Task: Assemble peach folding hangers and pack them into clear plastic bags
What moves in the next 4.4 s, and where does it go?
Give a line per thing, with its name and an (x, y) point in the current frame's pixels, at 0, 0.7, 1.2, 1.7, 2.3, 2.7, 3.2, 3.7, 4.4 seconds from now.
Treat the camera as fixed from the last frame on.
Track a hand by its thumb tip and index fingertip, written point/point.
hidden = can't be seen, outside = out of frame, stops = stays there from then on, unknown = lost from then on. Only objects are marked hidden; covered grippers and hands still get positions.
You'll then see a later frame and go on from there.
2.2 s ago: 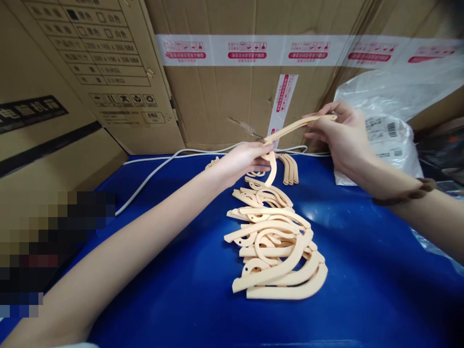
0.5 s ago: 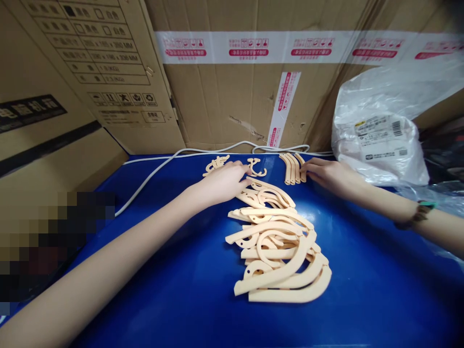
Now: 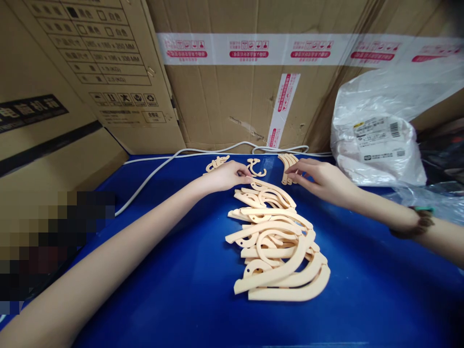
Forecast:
peach folding hanger: (281, 253) (280, 254) (306, 239) (310, 171) (331, 186) (346, 185) (367, 183) (372, 177) (272, 162)
left hand: (253, 180)/(251, 181) (257, 178)/(255, 178) (264, 170)/(266, 182) (259, 125)/(271, 138) (265, 145)/(254, 165) (235, 153)/(225, 160) (224, 180)/(216, 169) (234, 180)/(230, 159) (262, 153)/(274, 180)
right hand: (291, 175)/(287, 177) (272, 230)/(273, 229) (282, 193)/(283, 190) (298, 131)/(295, 123) (277, 158)/(275, 159) unknown

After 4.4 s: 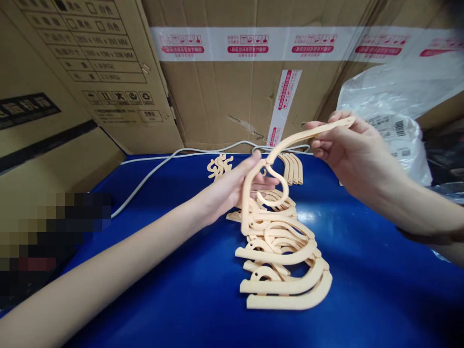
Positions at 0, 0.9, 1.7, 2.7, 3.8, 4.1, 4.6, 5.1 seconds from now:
peach folding hanger: (272, 162) (265, 161) (234, 163) (272, 167) (321, 174) (260, 141) hidden hidden
peach hanger arm: hidden hidden (304, 155) hidden (303, 168) stops
peach hanger arm: hidden hidden hidden hidden hidden hidden (300, 157) (315, 166)
left hand: (261, 154)/(275, 181) (263, 141)/(280, 156) (246, 142)/(243, 162) (261, 144)/(259, 154) (264, 147)/(260, 160) (261, 140)/(266, 149) unknown
right hand: (317, 135)/(333, 126) (278, 160)/(276, 162) (303, 159)/(308, 160) (266, 158)/(275, 170) (323, 125)/(317, 125) (294, 139)/(293, 140) (287, 144)/(284, 156) (318, 170)/(311, 171)

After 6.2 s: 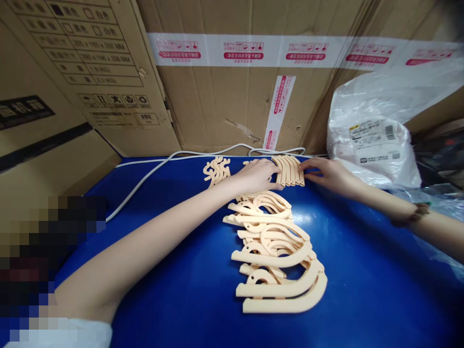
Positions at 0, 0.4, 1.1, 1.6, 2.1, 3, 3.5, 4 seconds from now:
peach folding hanger: (277, 246) (277, 246) (277, 246) (279, 243) (299, 202) (386, 159) (261, 152) (273, 156)
left hand: (282, 188)/(281, 175) (276, 187)/(276, 176) (274, 187)/(277, 176) (260, 182)/(261, 181) (266, 150)/(263, 169) (227, 157)/(221, 159) (265, 168)/(267, 162) (257, 180)/(267, 171)
right hand: (306, 175)/(298, 173) (301, 178)/(296, 175) (302, 177)/(292, 176) (271, 227)/(277, 218) (280, 161)/(276, 153) (311, 125)/(300, 129) (295, 153)/(302, 148) (288, 161)/(290, 169)

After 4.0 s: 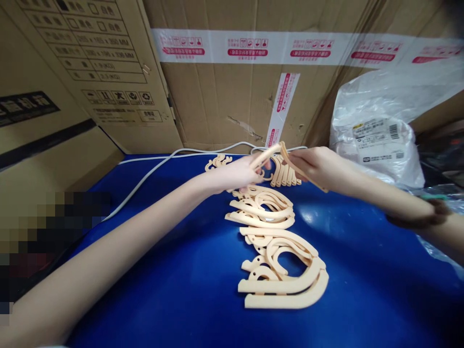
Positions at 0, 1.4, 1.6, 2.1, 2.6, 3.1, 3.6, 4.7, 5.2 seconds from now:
peach folding hanger: (276, 155) (248, 145) (267, 155) (278, 144) (290, 153) (305, 161) hidden (265, 157) hidden
peach hanger hook: hidden hidden hidden hidden hidden hidden (264, 156) hidden (250, 173)
left hand: (259, 178)/(269, 170) (265, 130)/(259, 147) (277, 118)/(268, 156) (270, 138)/(260, 157) (267, 145)/(250, 163) (268, 140)/(246, 159) (265, 150)/(259, 166) (264, 150)/(269, 162) (235, 144)/(236, 155)
right hand: (291, 160)/(292, 169) (279, 153)/(277, 166) (267, 149)/(266, 161) (288, 146)/(286, 148) (288, 155)/(288, 159) (290, 149)/(285, 144) unknown

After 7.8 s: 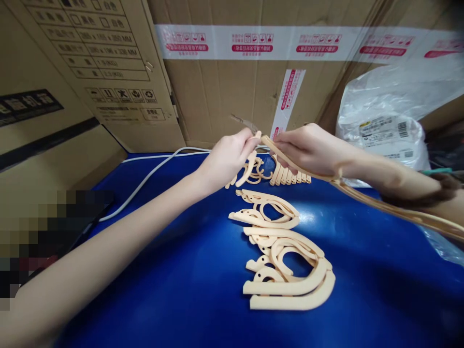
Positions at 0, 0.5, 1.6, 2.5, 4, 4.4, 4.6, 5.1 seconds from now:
peach folding hanger: (337, 179) (364, 158) (243, 153) (244, 160) (273, 140) (320, 149) (312, 145) (262, 140)
peach hanger end piece: (249, 164) (223, 169) hidden hidden hidden hidden hidden hidden
peach hanger arm: hidden hidden (286, 153) (278, 159) (277, 167) stops
left hand: (254, 137)/(246, 153) (235, 150)/(231, 151) (258, 163)/(251, 163) (256, 165)/(251, 169) (262, 141)/(257, 150) (253, 156)/(246, 164) (265, 140)/(260, 160) (263, 134)/(266, 148)
right hand: (281, 145)/(282, 158) (315, 118)/(301, 119) (288, 154)/(286, 162) (276, 155)/(277, 157) (286, 148)/(290, 153) (299, 135)/(296, 150) (308, 125)/(313, 120) (278, 141)/(279, 144)

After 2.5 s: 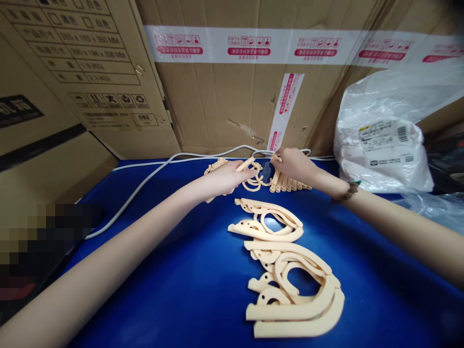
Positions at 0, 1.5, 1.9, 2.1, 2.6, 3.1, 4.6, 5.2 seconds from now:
peach folding hanger: (243, 167) (273, 147) (324, 157) (315, 152) (263, 147) hidden hidden hidden
peach folding hanger: (270, 221) (270, 221) (270, 221) (270, 221) (270, 221) (270, 221) (294, 193) (323, 185)
peach hanger arm: (278, 164) (278, 175) (278, 175) (278, 175) (278, 175) (278, 175) hidden hidden
left hand: (256, 173)/(250, 177) (263, 149)/(257, 157) (252, 163)/(245, 170) (265, 146)/(260, 167) (263, 141)/(267, 156) (226, 148)/(228, 162) (268, 150)/(269, 160) (266, 147)/(253, 163)
right hand: (276, 160)/(277, 161) (287, 155)/(291, 160) (302, 142)/(298, 157) (310, 132)/(315, 127) (278, 148)/(279, 151) (295, 135)/(297, 148) (276, 161)/(274, 167) (287, 166)/(290, 172)

